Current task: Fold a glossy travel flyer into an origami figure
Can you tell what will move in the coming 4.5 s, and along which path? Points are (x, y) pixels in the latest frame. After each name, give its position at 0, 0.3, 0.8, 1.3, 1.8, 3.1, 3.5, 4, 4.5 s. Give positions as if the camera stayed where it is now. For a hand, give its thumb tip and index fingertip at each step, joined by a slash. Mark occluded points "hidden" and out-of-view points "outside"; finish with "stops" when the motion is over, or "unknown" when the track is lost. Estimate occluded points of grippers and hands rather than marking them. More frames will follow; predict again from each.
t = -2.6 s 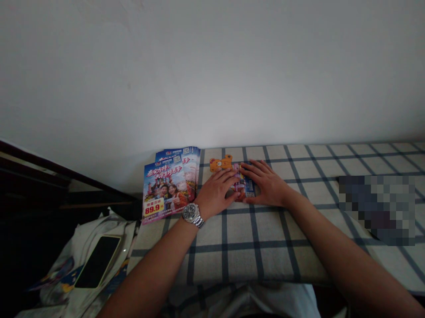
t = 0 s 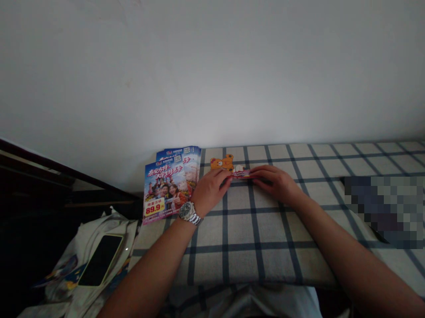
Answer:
left hand: (231, 179)/(233, 176) (230, 175)/(230, 171) (229, 176)/(230, 159) (241, 192)/(245, 183) (243, 193)/(246, 183) (235, 183)/(237, 173) (238, 187)/(240, 179) (237, 189)/(241, 182) (234, 190)/(240, 180)
right hand: (256, 181)/(249, 178) (260, 175)/(258, 172) (256, 173)/(258, 172) (259, 173)/(257, 163) (251, 184)/(245, 179) (249, 192)/(242, 188) (248, 193)/(242, 189) (252, 185)/(244, 180) (250, 189)/(245, 183)

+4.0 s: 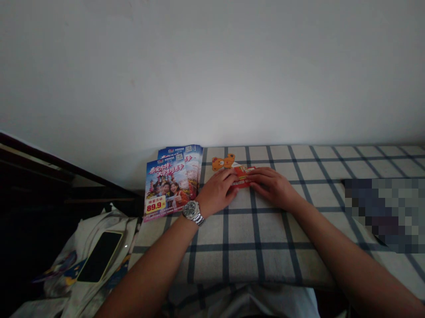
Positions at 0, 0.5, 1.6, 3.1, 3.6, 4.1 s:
folded glossy travel flyer: (240, 178) (240, 179) (240, 178) (242, 180) (248, 186) (250, 188)
left hand: (238, 189)/(242, 182) (235, 190)/(241, 180) (238, 192)/(242, 180) (239, 186)/(245, 182) (250, 201)/(251, 191) (250, 202)/(253, 193)

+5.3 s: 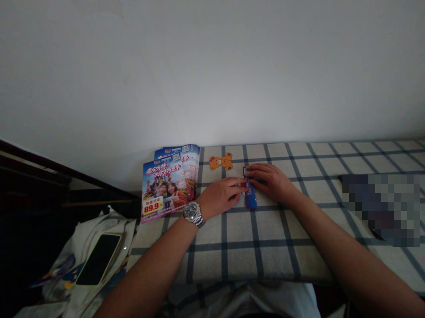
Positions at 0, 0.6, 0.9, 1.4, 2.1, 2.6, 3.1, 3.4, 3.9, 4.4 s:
left hand: (239, 195)/(250, 191) (239, 196)/(251, 194) (249, 202)/(249, 194) (243, 197)/(250, 194) (238, 196)/(250, 194) stops

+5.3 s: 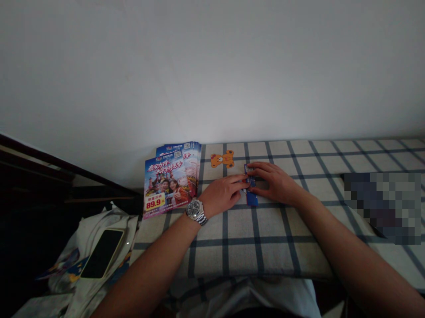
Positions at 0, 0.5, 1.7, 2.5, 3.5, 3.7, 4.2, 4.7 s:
left hand: (239, 192)/(251, 187) (239, 192)/(251, 186) (250, 194)/(252, 182) stops
right hand: (253, 190)/(247, 176) (252, 190)/(248, 176) (252, 189)/(247, 177) (255, 174)/(250, 171) (255, 174)/(254, 175) (256, 174)/(254, 175) (256, 172)/(253, 173) (255, 164)/(253, 167)

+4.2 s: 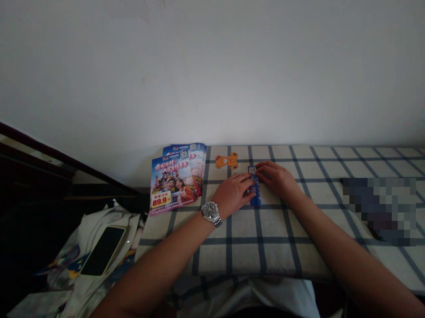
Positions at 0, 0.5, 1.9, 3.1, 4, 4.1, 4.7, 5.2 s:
folded glossy travel flyer: (252, 186) (253, 186) (244, 179) stops
left hand: (255, 194)/(256, 185) (255, 195)/(255, 185) (246, 185)/(247, 177) stops
right hand: (258, 174)/(256, 175) (258, 166)/(256, 169) (251, 173)/(252, 174) (251, 171)/(253, 173) (249, 168)/(251, 168) (249, 170)/(251, 168) (250, 178)/(248, 169) (250, 183)/(247, 169)

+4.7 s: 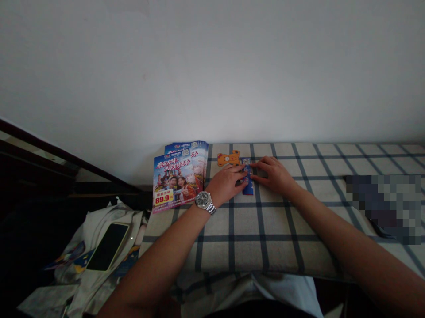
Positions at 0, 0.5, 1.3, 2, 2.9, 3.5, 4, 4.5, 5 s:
right hand: (252, 176)/(250, 166) (252, 180)/(249, 167) (251, 193)/(249, 168) (254, 177)/(254, 173) (253, 177)/(254, 174) (252, 197)/(250, 178) (254, 177)/(254, 176) (252, 171)/(253, 172) (252, 158)/(252, 161)

